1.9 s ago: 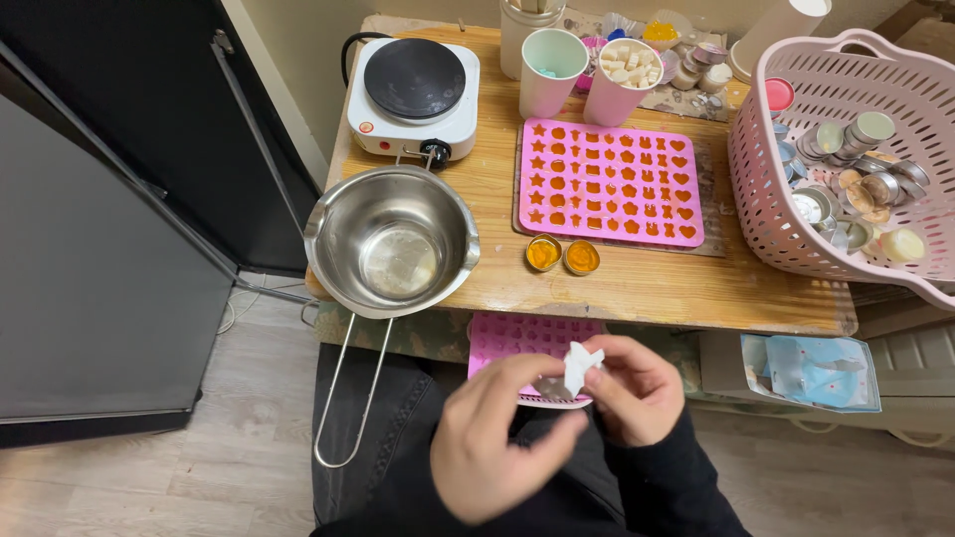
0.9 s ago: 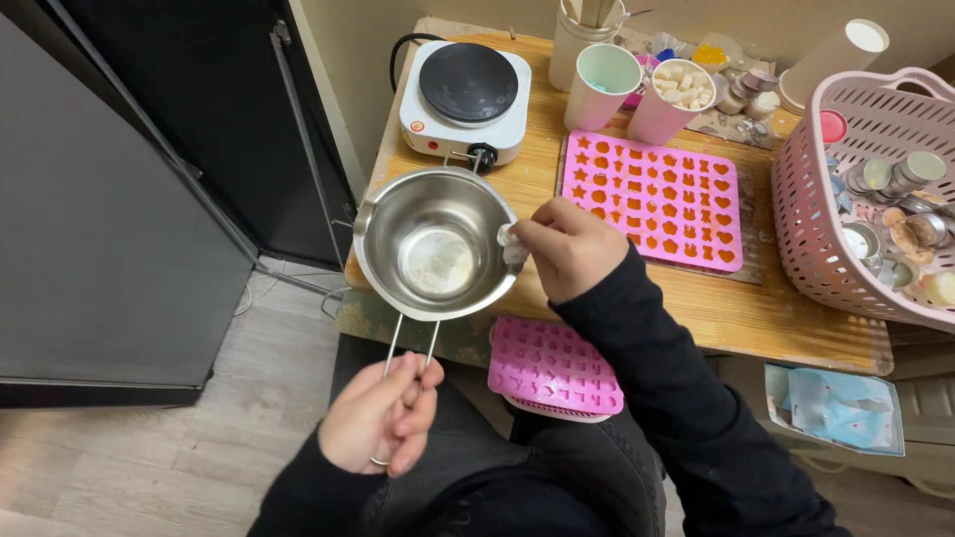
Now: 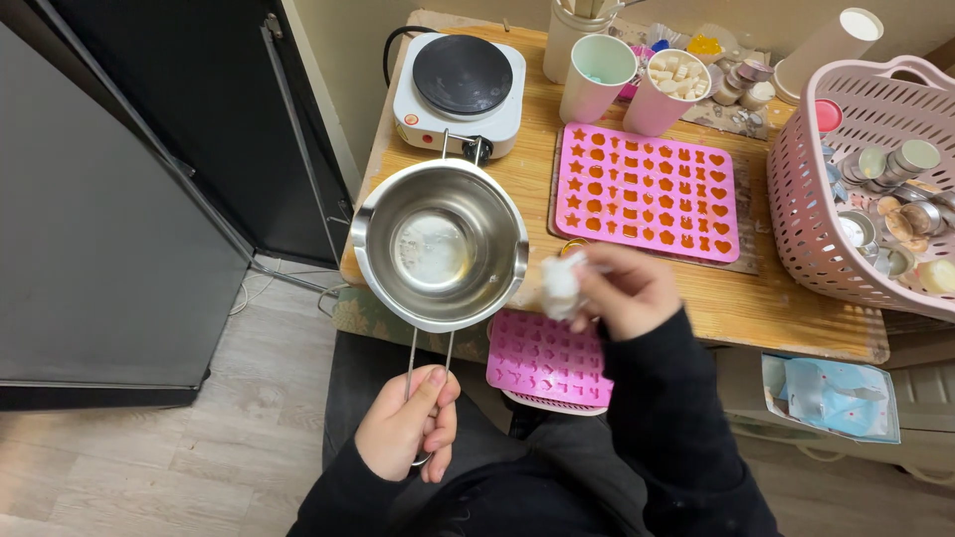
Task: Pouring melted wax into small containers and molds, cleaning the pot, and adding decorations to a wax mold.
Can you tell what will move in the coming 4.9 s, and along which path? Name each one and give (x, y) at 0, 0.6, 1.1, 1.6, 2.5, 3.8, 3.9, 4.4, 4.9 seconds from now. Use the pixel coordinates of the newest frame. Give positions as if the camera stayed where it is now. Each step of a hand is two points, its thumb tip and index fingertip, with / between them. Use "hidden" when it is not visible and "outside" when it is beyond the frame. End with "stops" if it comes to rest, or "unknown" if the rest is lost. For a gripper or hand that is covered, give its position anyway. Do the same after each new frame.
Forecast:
steel melting pot with wire handle: (440, 246) (438, 243) (456, 252) (450, 253) (458, 248) (461, 245) (459, 241) (438, 236) (430, 241)
crumpled white tissue: (561, 285) (510, 267) (540, 230) (507, 228) (459, 226) (435, 295) (443, 296) (546, 294) (559, 314)
left hand: (437, 367)/(445, 404) (447, 370)/(458, 394) (461, 380)/(469, 403) (466, 384)/(474, 407) (476, 377)/(484, 398) (477, 361)/(477, 399) (474, 360)/(477, 397) (453, 367)/(462, 368) (371, 335)/(440, 344)
right hand: (577, 275)/(564, 263) (532, 263)/(526, 247) (559, 225)/(560, 212) (473, 279)/(481, 273) (478, 251)/(478, 237) (424, 277)/(422, 276) (440, 278)/(434, 275) (572, 279)/(541, 262) (584, 305)/(557, 287)

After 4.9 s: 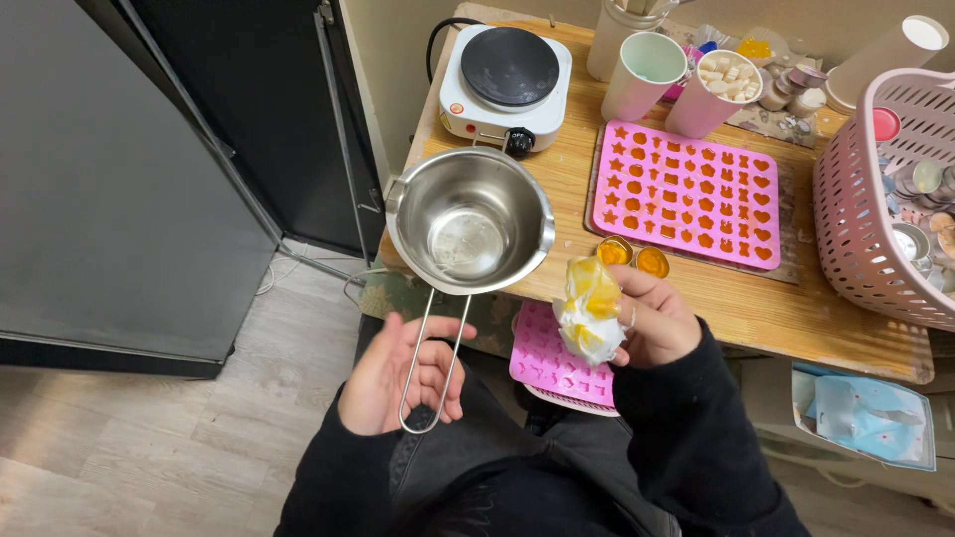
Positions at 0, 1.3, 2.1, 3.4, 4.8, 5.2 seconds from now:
steel melting pot with wire handle: (470, 221) (470, 221) (470, 221) (476, 233) stops
crumpled white tissue: (589, 309) (585, 322) (653, 270) (446, 208) (456, 260) (440, 263)
left hand: (405, 314)/(469, 329) (563, 344)/(591, 323) (638, 457)/(607, 335) (481, 339)/(489, 376) (492, 339)/(497, 374) (493, 335)/(497, 372)
right hand: (617, 301)/(589, 282) (628, 350)/(610, 326) (656, 292)/(662, 262) (475, 226)/(480, 216) (464, 260)/(474, 259) (433, 258)/(439, 257)

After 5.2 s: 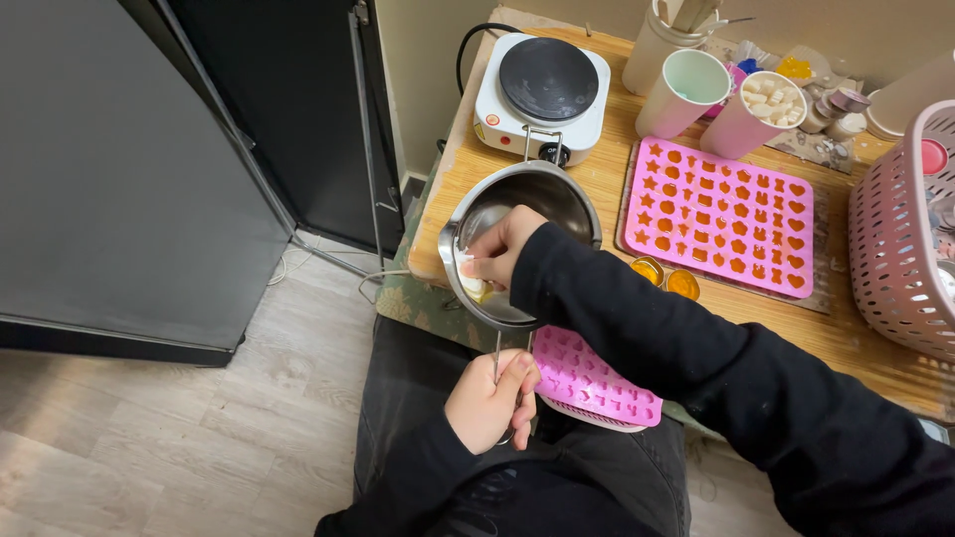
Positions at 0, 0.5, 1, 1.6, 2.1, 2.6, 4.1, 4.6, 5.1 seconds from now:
steel melting pot with wire handle: (519, 245) (531, 244) (540, 245) (538, 250) (542, 247) (530, 239) (539, 251) (530, 250) (531, 252)
crumpled white tissue: (473, 276) (505, 216) (482, 255) (513, 244) (494, 237) (499, 288) (478, 261) (468, 249) (487, 218)
left hand: (526, 354)/(528, 393) (531, 355)/(536, 391) (531, 359)/(529, 396) (529, 362)/(527, 398) (540, 359)/(546, 381) (526, 351)/(529, 381) (519, 359)/(511, 393) (519, 360)/(513, 396) (524, 364)/(518, 400)
right hand: (467, 270)/(472, 269) (519, 235)/(531, 241) (487, 248)/(486, 245) (528, 237)/(518, 236) (506, 235)/(504, 226) (501, 286)/(490, 272) (501, 264)/(481, 253) (482, 250)/(474, 237) (496, 210)/(499, 202)

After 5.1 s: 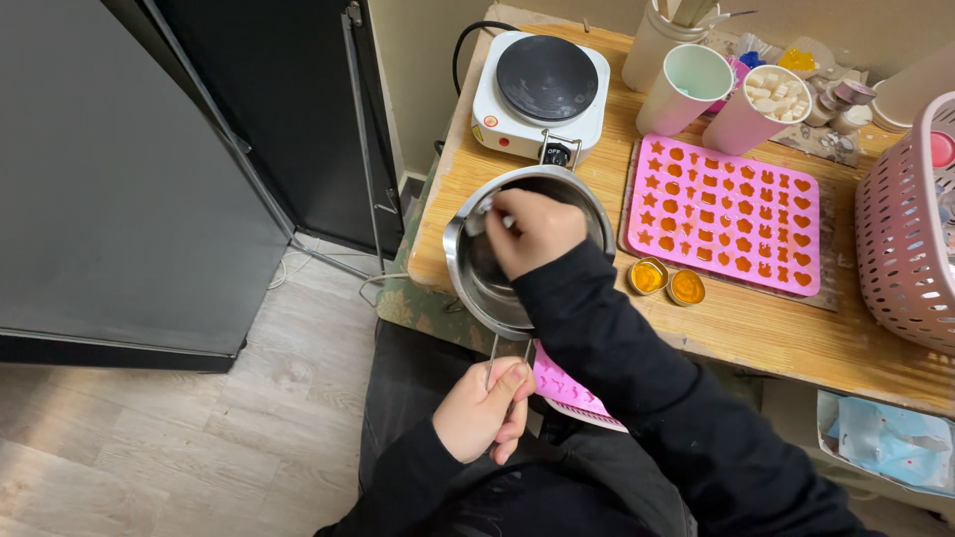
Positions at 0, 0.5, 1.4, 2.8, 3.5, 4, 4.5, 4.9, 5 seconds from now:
steel melting pot with wire handle: (528, 251) (525, 239) (535, 237) (582, 253) (460, 222) (502, 213) (585, 196) (583, 192) (577, 197)
crumpled white tissue: (482, 218) (511, 262) (496, 264) (896, 413) (945, 474) (862, 416) stops
left hand: (524, 364)/(519, 400) (518, 352)/(515, 387) (518, 351)/(512, 387) (484, 362)/(479, 393) (434, 276)/(432, 296) unknown
right hand: (491, 209)/(494, 201) (536, 261)/(540, 259) (499, 260)/(511, 257) (872, 416)/(858, 389) (910, 469)/(922, 467) outside outside outside outside

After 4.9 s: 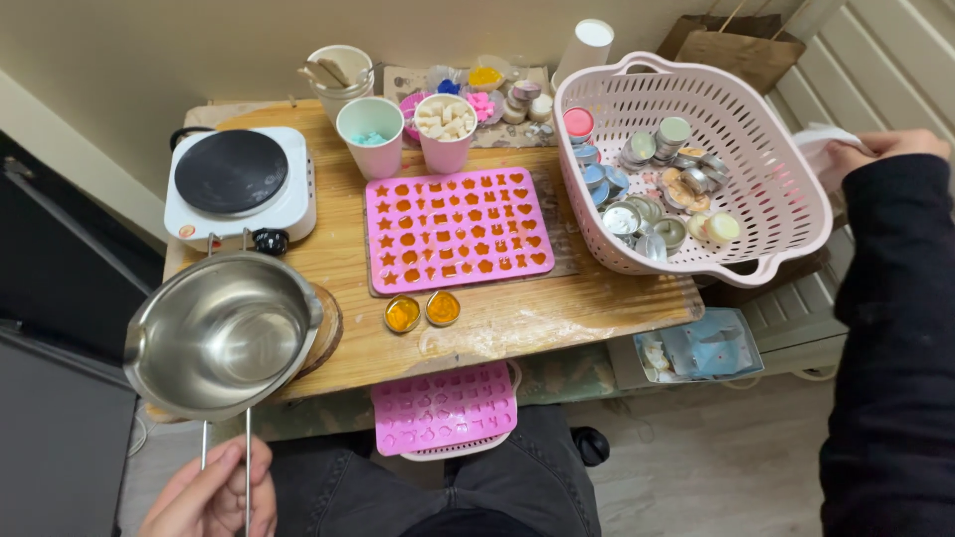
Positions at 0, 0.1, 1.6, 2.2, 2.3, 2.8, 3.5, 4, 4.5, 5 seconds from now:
steel melting pot with wire handle: (224, 336) (228, 339) (201, 403) (201, 403) (201, 403) (201, 403) (201, 403) (201, 403) (191, 389) (199, 387)
white tissue sheet: (822, 151) (837, 158) (727, 175) (308, 259) (297, 256) (267, 294) (257, 358) (260, 291) (217, 269) (282, 297)
left hand: (233, 449)/(255, 476) (238, 449)/(264, 477) (170, 469)/(211, 471) (243, 294)/(282, 295) (240, 297)/(273, 282) (190, 342)/(175, 289) (181, 394)/(179, 372) (251, 443)/(291, 448) (263, 424)/(292, 455) (276, 431)/(292, 468)
right hand: (843, 181)/(852, 181) (841, 175)/(847, 174) (741, 188)/(704, 159) (360, 205)/(318, 167) (348, 222)/(316, 175) (312, 315)/(289, 262) (277, 315)/(252, 300) (309, 301)/(248, 288) (281, 291)/(228, 286) (330, 304)/(289, 288)

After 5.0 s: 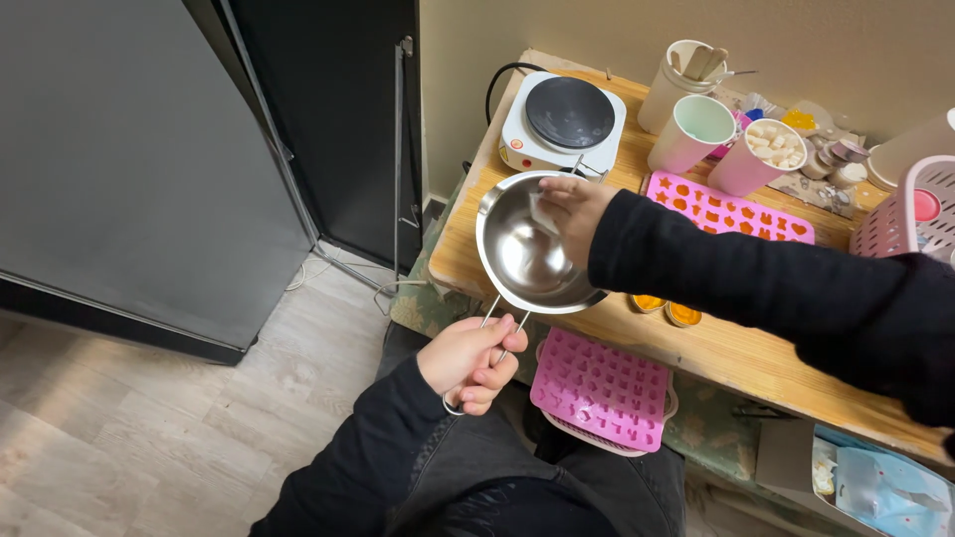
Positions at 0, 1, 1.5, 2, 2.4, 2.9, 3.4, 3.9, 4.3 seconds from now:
steel melting pot with wire handle: (545, 243) (548, 248) (559, 248) (571, 251) (567, 245) (578, 252) (578, 246) (558, 236) (543, 237)
white tissue sheet: (546, 213) (538, 241) (523, 256) (555, 256) (530, 250) (531, 228) (523, 252) (511, 290) (510, 297)
left hand: (508, 313)/(507, 349) (524, 332)/(513, 370) (533, 348)/(522, 380) (535, 341)/(523, 375) (534, 343)/(521, 375) (538, 351)/(527, 381) (539, 353)/(532, 383) (529, 346)/(539, 366) (528, 344)/(541, 355)
right hand: (581, 240)/(555, 209) (568, 284)/(545, 242) (566, 292)/(532, 253) (578, 285)/(573, 267) (559, 281)/(545, 246) (539, 284)/(505, 244) (527, 298)/(511, 254) (520, 321)/(502, 274) (519, 327)/(500, 288)

